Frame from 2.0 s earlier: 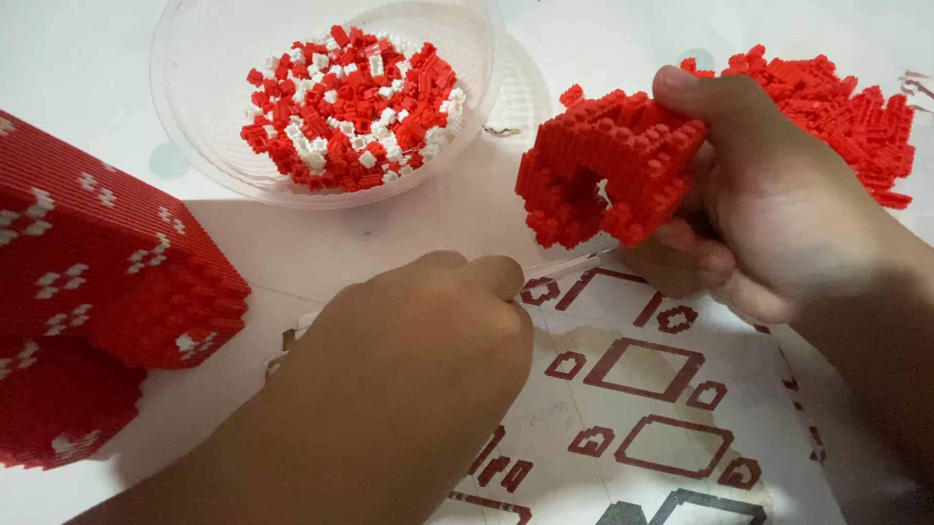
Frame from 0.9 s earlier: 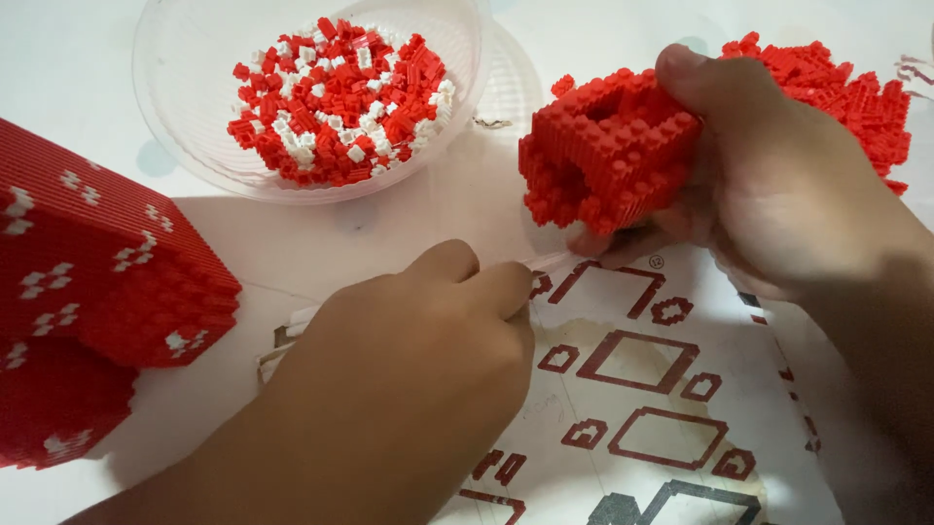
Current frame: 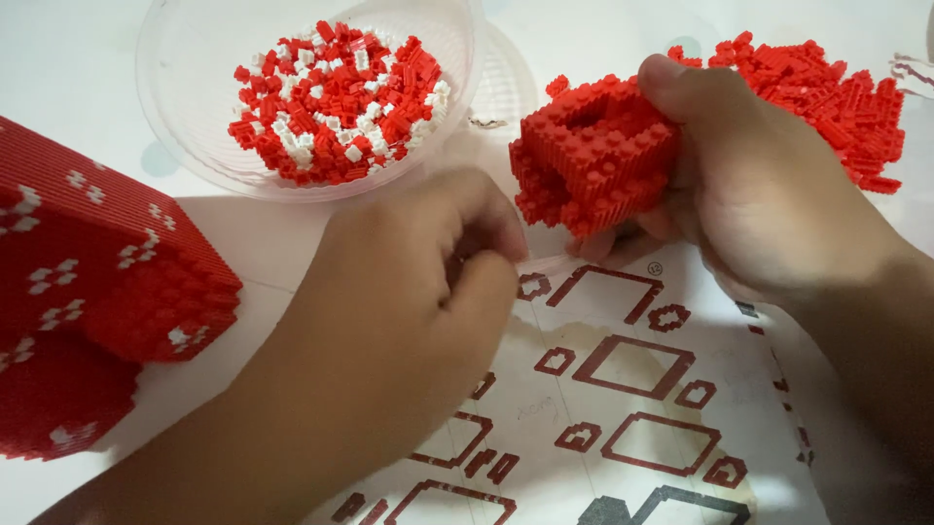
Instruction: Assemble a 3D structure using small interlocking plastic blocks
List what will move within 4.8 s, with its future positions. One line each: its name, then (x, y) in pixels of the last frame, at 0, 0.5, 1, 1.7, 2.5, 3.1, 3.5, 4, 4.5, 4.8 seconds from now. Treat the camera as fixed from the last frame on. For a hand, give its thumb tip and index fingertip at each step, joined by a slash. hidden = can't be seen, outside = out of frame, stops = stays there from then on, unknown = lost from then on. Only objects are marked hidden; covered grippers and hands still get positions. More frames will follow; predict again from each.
hollow red block assembly: (594, 157) (596, 171) (592, 204) (563, 254) (492, 204) (499, 213) (506, 200) (492, 189) (460, 193) (462, 196)
left hand: (483, 260)/(518, 275) (528, 180)/(512, 142) (552, 199)/(566, 146) (573, 226)/(599, 199) (529, 183)/(523, 166) (515, 173)/(521, 173) (453, 115)/(516, 148) (415, 108)/(516, 138) (366, 85)/(473, 97) (355, 86)/(459, 91)
right hand: (656, 65)/(602, 138) (655, 82)/(639, 219) (859, 57)/(629, 259) (642, 210)/(611, 258) (646, 121)/(764, 156) (683, 110)/(745, 162) (682, 149)/(673, 163) (689, 118)/(682, 129) (611, 134)/(565, 92) (613, 132)/(557, 77)

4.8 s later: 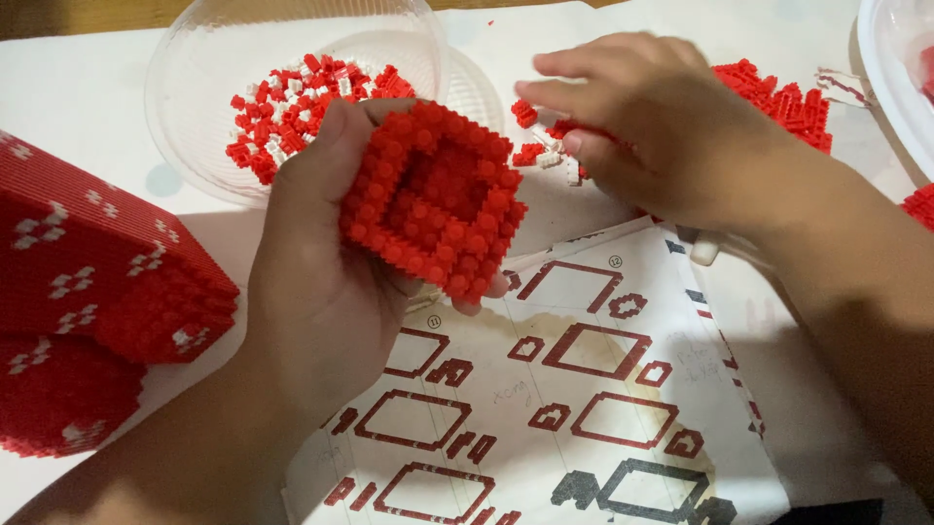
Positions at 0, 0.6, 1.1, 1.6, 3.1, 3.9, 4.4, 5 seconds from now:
hollow red block assembly: (435, 200) (439, 193) (456, 196) (454, 195) (454, 193) (464, 201) (480, 211) (507, 242)
left hand: (343, 113)/(430, 113) (372, 135)/(427, 121) (385, 125)/(456, 137) (385, 121)/(456, 139) (387, 127)/(460, 137) (401, 126)/(459, 149) (426, 136)/(473, 165) (485, 180)/(521, 189)
right hand: (574, 144)/(523, 98) (560, 146)/(537, 127) (576, 141)/(535, 140) (578, 143)/(544, 140) (606, 124)/(557, 119) (551, 158)/(518, 152) (559, 120)/(559, 112) (550, 246)/(562, 202)

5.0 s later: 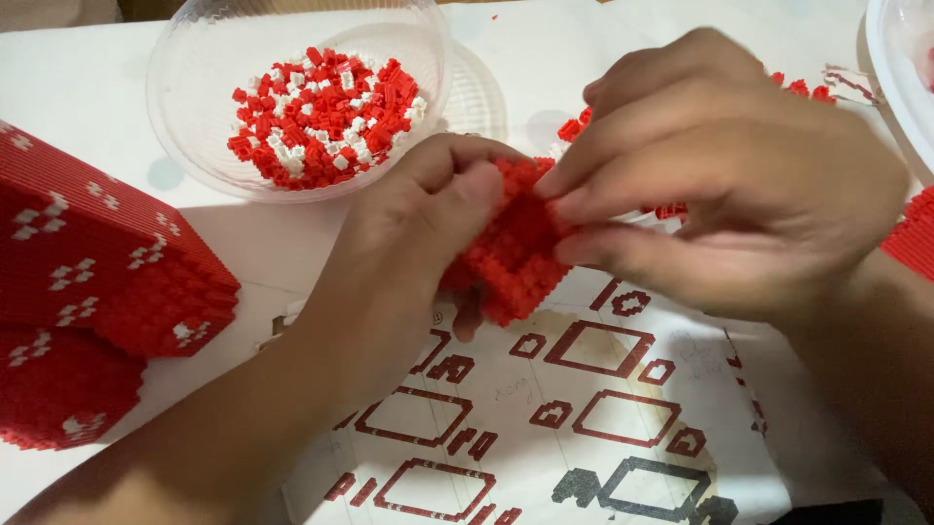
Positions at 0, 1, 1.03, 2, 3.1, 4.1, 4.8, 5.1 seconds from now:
hollow red block assembly: (511, 238) (480, 207) (478, 208) (466, 221) (482, 255) (489, 265) (481, 258) (477, 260)
small red brick: (556, 213) (610, 100) (605, 98) (604, 102) (557, 258) (549, 271) (539, 266) (530, 264)
left hand: (489, 175)/(525, 184) (416, 130)/(502, 140) (414, 131)/(498, 138) (432, 157)/(485, 153) (471, 179)/(520, 186) (487, 202)/(535, 200) (488, 201)/(522, 210) (486, 207)/(517, 218)
right hand: (555, 242)/(567, 198) (634, 85)/(622, 77) (630, 80)/(617, 71) (612, 111)/(630, 79) (570, 296)/(578, 240) (578, 323)/(564, 275) (554, 293)/(563, 280) (543, 267)/(567, 276)

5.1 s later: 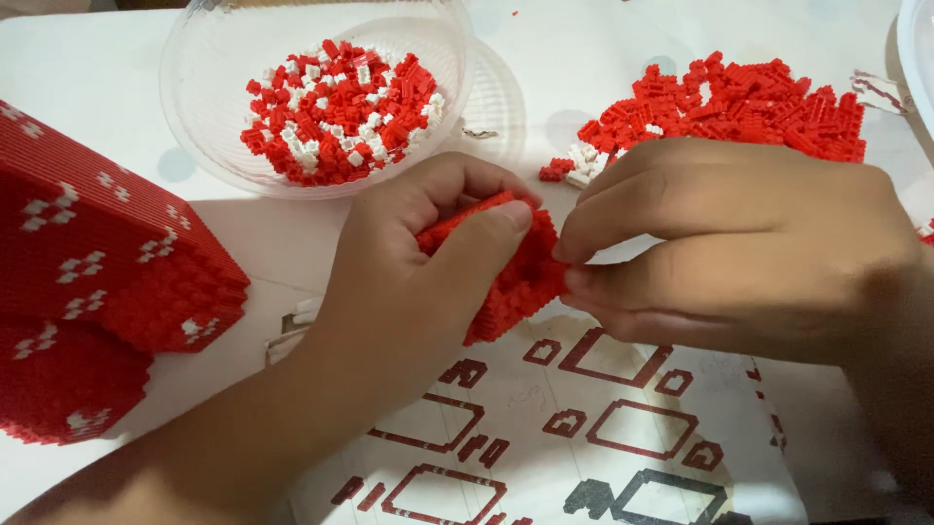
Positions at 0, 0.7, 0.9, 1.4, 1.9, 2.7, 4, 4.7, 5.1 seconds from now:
hollow red block assembly: (499, 265) (501, 267) (500, 267) (509, 270) (517, 285) (502, 234) (535, 256) (553, 271) (488, 190)
small red brick: (556, 273) (548, 259) (544, 243) (548, 217) (552, 232) hidden hidden hidden hidden
left hand: (509, 211)/(539, 223) (496, 188)/(537, 212) (486, 182)/(553, 207) (491, 187)/(536, 256) (506, 204)/(552, 271) (493, 211)/(521, 177) (556, 223)/(538, 208) (602, 306)/(556, 196) (478, 158)/(485, 95)
right hand: (569, 276)/(595, 286) (569, 287)/(574, 268) (557, 322)/(569, 250) (544, 315)/(562, 214) (555, 346)/(563, 232) (619, 185)/(624, 240) (610, 149)/(591, 241) (582, 162)/(605, 270) (603, 239)/(576, 263)

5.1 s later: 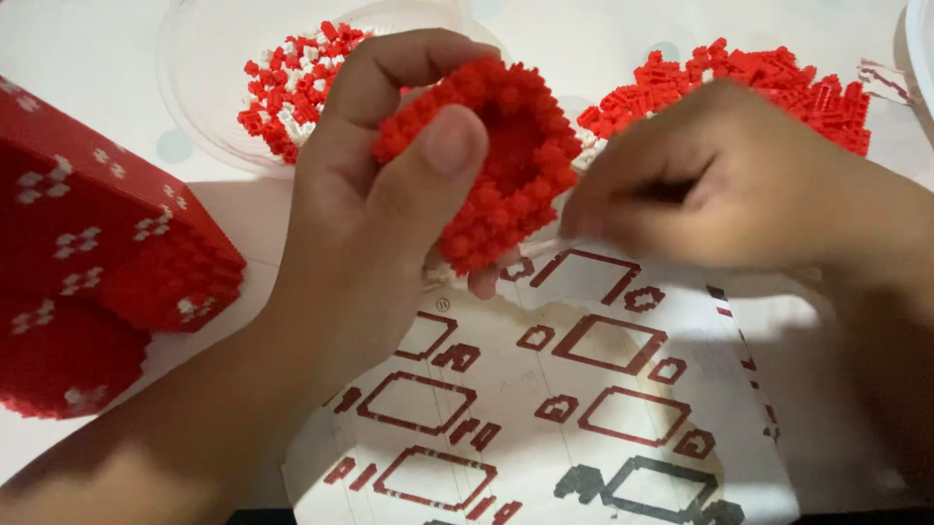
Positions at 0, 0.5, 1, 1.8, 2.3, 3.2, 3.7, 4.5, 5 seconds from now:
hollow red block assembly: (482, 163) (469, 160) (464, 158) (500, 160) (550, 203) (520, 207) (490, 202) (503, 211) (499, 205)
small red brick: hidden hidden hidden hidden hidden (600, 235) (570, 227) (584, 232) (579, 229)
left hand: (469, 126)/(481, 69) (426, 100)/(470, 74) (464, 145)/(469, 71) (471, 112)/(510, 59) (583, 261)/(576, 132) (584, 271)/(545, 136) (560, 242)/(521, 134) (520, 200)/(525, 127) (529, 207)/(524, 129)
right hand: (601, 223)/(574, 247) (579, 289)/(553, 283) (579, 147)/(561, 130) (611, 101)/(583, 78) (597, 131)/(587, 129) (593, 258)/(586, 191) (566, 247)/(579, 197) (580, 254)/(596, 191) (568, 236)/(590, 191)

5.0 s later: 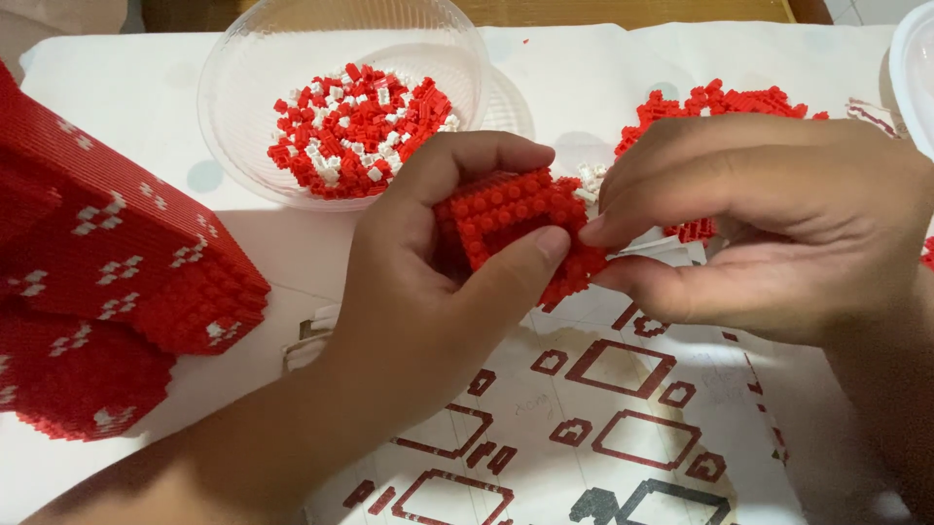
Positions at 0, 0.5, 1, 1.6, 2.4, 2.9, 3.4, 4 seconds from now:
hollow red block assembly: (518, 236) (516, 229) (511, 216) (519, 223) (534, 217) (567, 252) (567, 229) (528, 223)
small red brick: (591, 258) (588, 252) (582, 229) (587, 234) hidden hidden hidden hidden
left hand: (548, 240)/(541, 168) (550, 236)/(533, 162) (545, 238)/(516, 128) (554, 244)/(525, 133) (519, 196)/(537, 126) (558, 220)/(587, 233) (538, 208)/(561, 187) (489, 169)/(516, 180)
right hand: (580, 265)/(601, 224) (597, 252)/(598, 221) (581, 253)/(559, 207) (586, 253)/(563, 203) (592, 176)/(580, 187) (616, 222)/(655, 253) (763, 102)/(624, 190) (578, 190)/(563, 207)

